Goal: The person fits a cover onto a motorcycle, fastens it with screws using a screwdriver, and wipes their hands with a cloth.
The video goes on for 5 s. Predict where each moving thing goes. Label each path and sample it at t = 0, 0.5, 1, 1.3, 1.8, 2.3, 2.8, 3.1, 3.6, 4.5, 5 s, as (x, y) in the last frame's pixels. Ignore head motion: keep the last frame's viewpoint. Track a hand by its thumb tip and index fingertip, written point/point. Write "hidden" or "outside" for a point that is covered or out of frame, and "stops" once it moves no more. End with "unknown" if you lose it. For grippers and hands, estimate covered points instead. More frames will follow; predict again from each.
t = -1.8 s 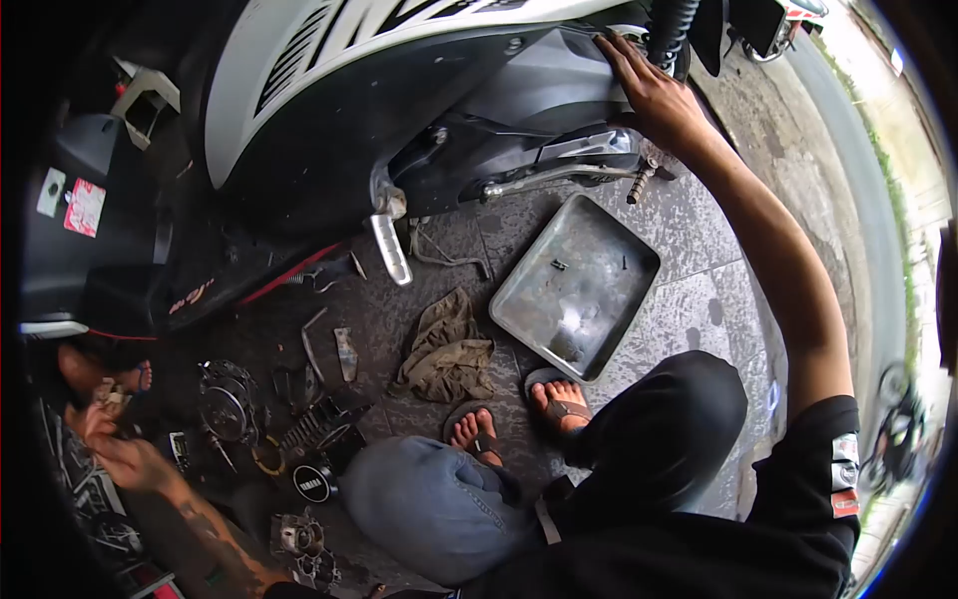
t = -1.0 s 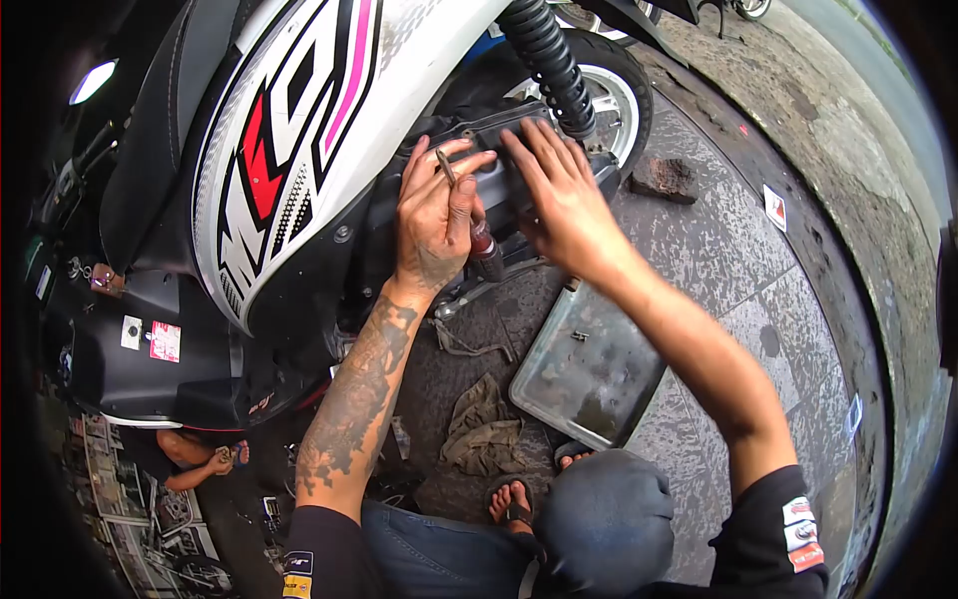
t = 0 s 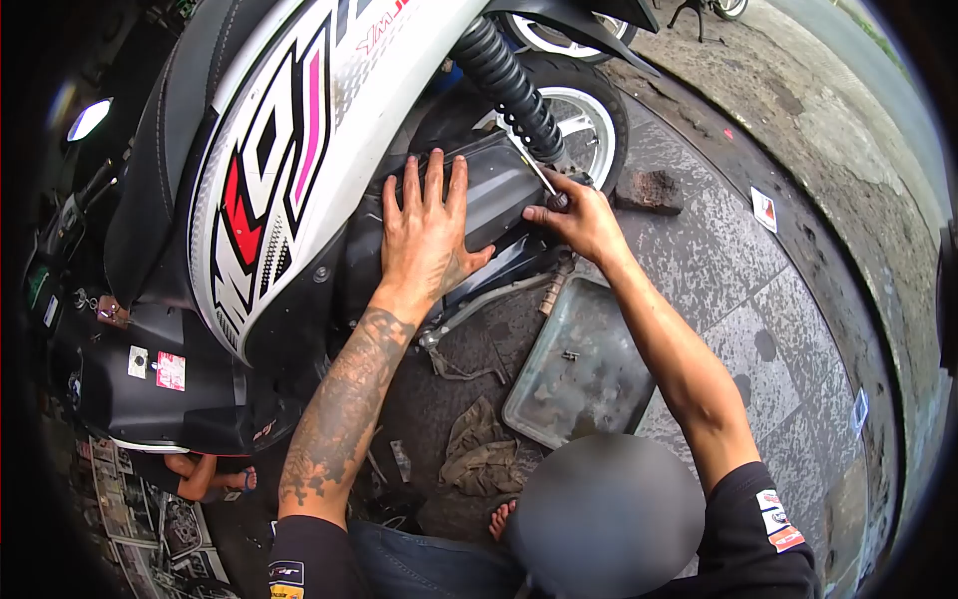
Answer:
red and black screwdriver: (545, 183) (565, 196) (715, 416) (690, 431) (687, 428) (683, 423) (675, 414) (675, 414) (675, 414) (675, 414) hidden
small metal screw: (640, 331) (640, 331) (640, 331) (640, 331) (640, 331) (633, 330) (610, 337) (593, 261) hidden hidden (443, 175)
left hand: (482, 248)/(460, 155) (478, 240)/(477, 137) (487, 247)/(473, 147) (482, 246)/(467, 149) (485, 236)/(469, 146) (488, 246)/(472, 148) (478, 237)/(482, 142) (481, 241)/(477, 132) (484, 240)/(474, 132) (496, 210)/(469, 137) (421, 203)/(416, 142)
right hand: (525, 215)/(536, 165) (533, 202)/(545, 168) (713, 422)/(724, 416) (693, 441)/(711, 428) (640, 351)/(640, 344) (635, 333)/(634, 329) (618, 343)/(618, 338) (598, 280)/(601, 269) (498, 167)/(495, 151) (490, 172)/(492, 155) (459, 184)/(457, 171)

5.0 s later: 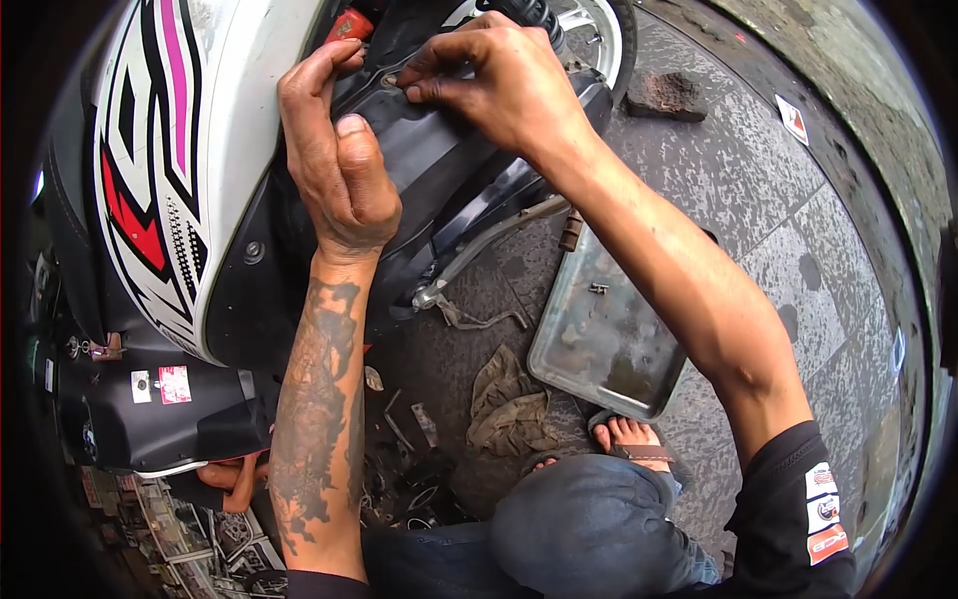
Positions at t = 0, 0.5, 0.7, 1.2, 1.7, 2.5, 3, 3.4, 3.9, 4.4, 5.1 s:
red and black screwdriver: hidden hidden hidden hidden (744, 395) (428, 189) (401, 207) (373, 225) (340, 236) (250, 294) (130, 384)
left hand: (352, 120)/(334, 39) (349, 119)/(342, 40) (345, 118)/(341, 43) (349, 85)/(354, 34) (335, 102)/(354, 34) (325, 98)/(338, 36) (333, 98)/(346, 39) (331, 96)/(346, 39) (333, 96)/(351, 37) (467, 164)/(487, 110) (479, 157)/(499, 92)
right hand: (417, 87)/(412, 71) (409, 80)/(401, 69) (400, 85)/(399, 78) (405, 75)/(421, 57) (742, 406)/(766, 384) (530, 234)/(557, 152) (512, 247)/(537, 164) (509, 250)/(534, 165) (509, 242)/(524, 159) (532, 167)/(556, 165) (546, 208)/(577, 163)

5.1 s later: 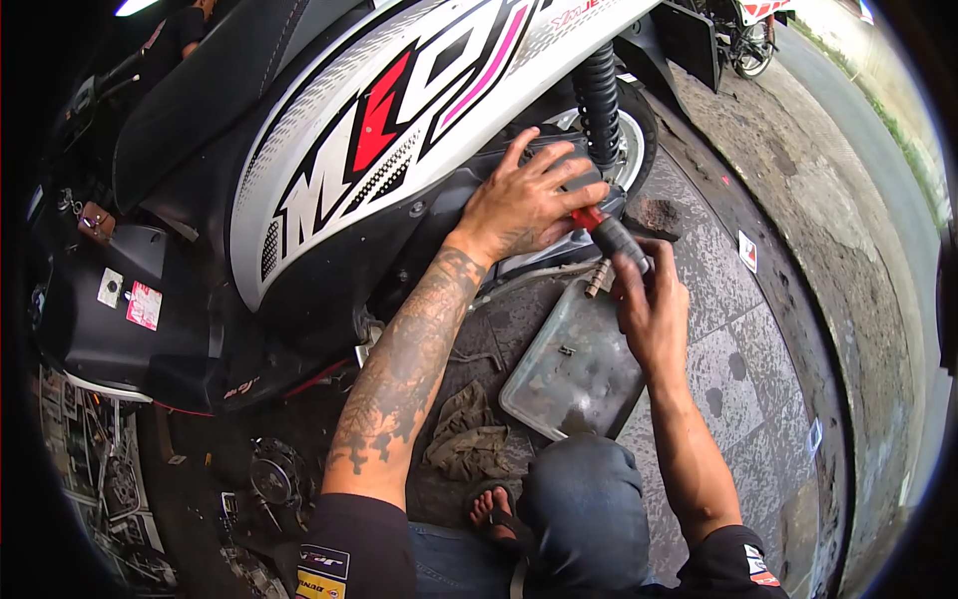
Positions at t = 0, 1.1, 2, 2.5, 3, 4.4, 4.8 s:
left hand: (573, 220)/(608, 192) (573, 219)/(603, 190) (574, 218)/(599, 192) (575, 214)/(601, 189) (572, 213)/(597, 188) (577, 220)/(602, 196) (576, 211)/(588, 194)
right hand: (615, 257)/(629, 242) (631, 241)/(613, 281) (601, 248)/(617, 225) (622, 235)/(613, 243) (605, 246)/(623, 210) (627, 224)/(614, 237) (608, 245)/(624, 227)

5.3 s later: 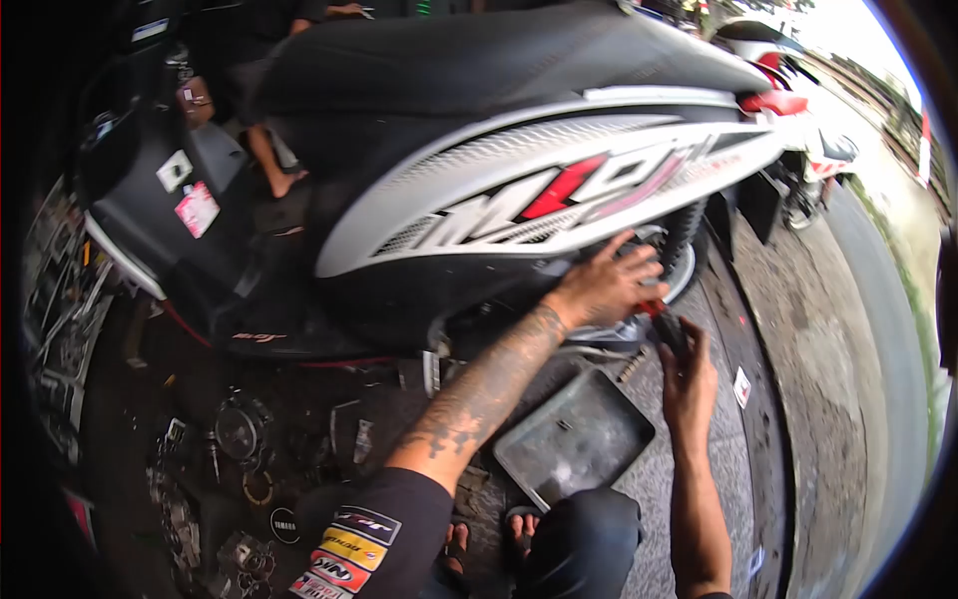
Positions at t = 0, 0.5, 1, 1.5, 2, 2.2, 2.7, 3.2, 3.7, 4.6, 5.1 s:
left hand: (643, 302)/(664, 291) (638, 307)/(667, 287) (635, 288)/(657, 269) (625, 325)/(640, 321) (626, 308)/(642, 303) (638, 298)/(653, 293) (641, 300)/(656, 304) (551, 312)/(609, 311) (543, 293)/(606, 305) (625, 296)/(653, 293) (625, 288)/(648, 292)
right hand: (671, 339)/(686, 321) (655, 333)/(670, 297) (651, 339)/(672, 311) (671, 326)/(649, 336) (646, 337)/(667, 315) (665, 325)/(667, 325) (661, 335)/(664, 332) (632, 346)/(659, 322) (642, 329)/(655, 303) (652, 302)/(663, 304) (658, 317)/(651, 301)

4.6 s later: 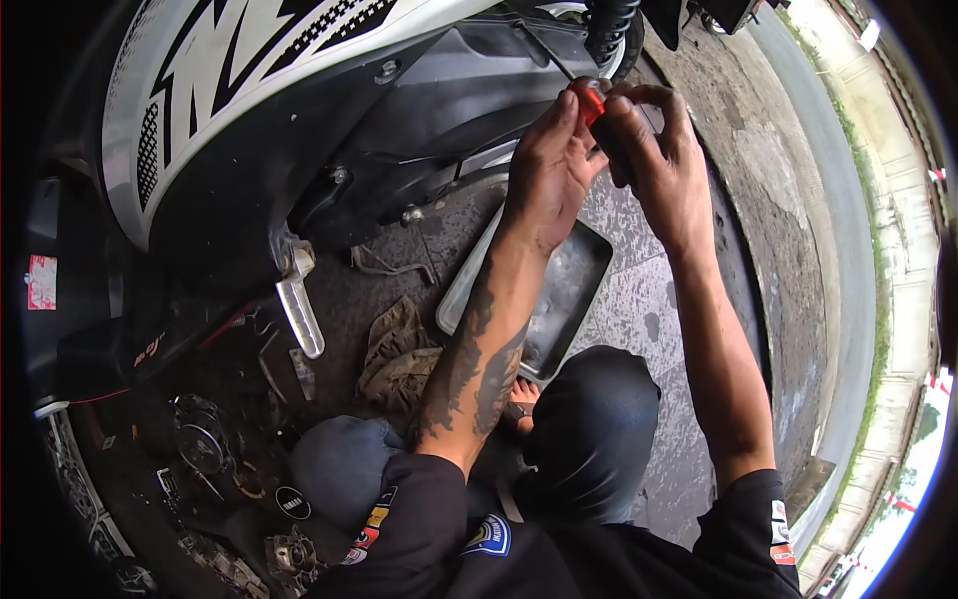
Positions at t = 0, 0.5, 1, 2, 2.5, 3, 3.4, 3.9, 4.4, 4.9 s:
red and black screwdriver: (588, 99) (583, 110) (573, 111) (602, 100) (573, 78) (610, 120) (636, 147) (662, 176) (682, 201) (610, 352)
left hand: (560, 95)/(603, 87) (557, 83)/(592, 87) (509, 92)/(563, 97) (579, 83)/(626, 81) (566, 56)/(639, 85) (475, 146)/(512, 142) (531, 92)/(577, 104) (523, 67)/(577, 84) (572, 173)/(598, 196) (518, 266)/(500, 258)
right hand: (616, 100)/(623, 103) (623, 123)/(601, 98) (588, 155)/(592, 105) (612, 136)/(628, 82) (614, 109)/(607, 72) (618, 150)/(621, 122) (590, 169)/(595, 144) (571, 157)/(575, 134) (693, 235)/(686, 208) (614, 364)/(610, 355)

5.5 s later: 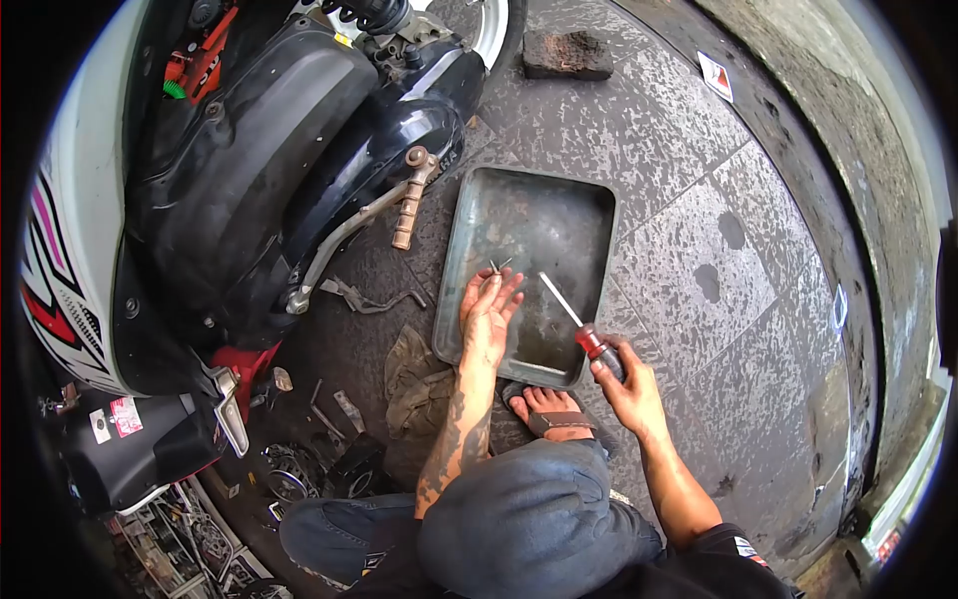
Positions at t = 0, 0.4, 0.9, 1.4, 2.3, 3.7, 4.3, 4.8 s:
red and black screwdriver: (590, 340) (575, 347) (554, 358) (523, 358) (514, 340) (551, 332) (398, 365) (513, 210)
small metal screw: (494, 268) (486, 280) (486, 287) (441, 291) (423, 282) (486, 233) (245, 274) (402, 94)
left hand: (497, 279)/(494, 271) (478, 281)/(482, 276) (477, 290)/(483, 281) (439, 295)/(440, 287) (423, 293)/(424, 279) (498, 270)/(486, 250) (272, 301)/(259, 285) (412, 126)/(395, 98)
right hand: (594, 364)/(602, 337) (579, 373)/(586, 345) (561, 384)/(570, 352) (536, 386)/(541, 353) (535, 370)/(532, 337) (550, 358)/(565, 298) (417, 399)/(396, 331) (521, 243)/(521, 185)

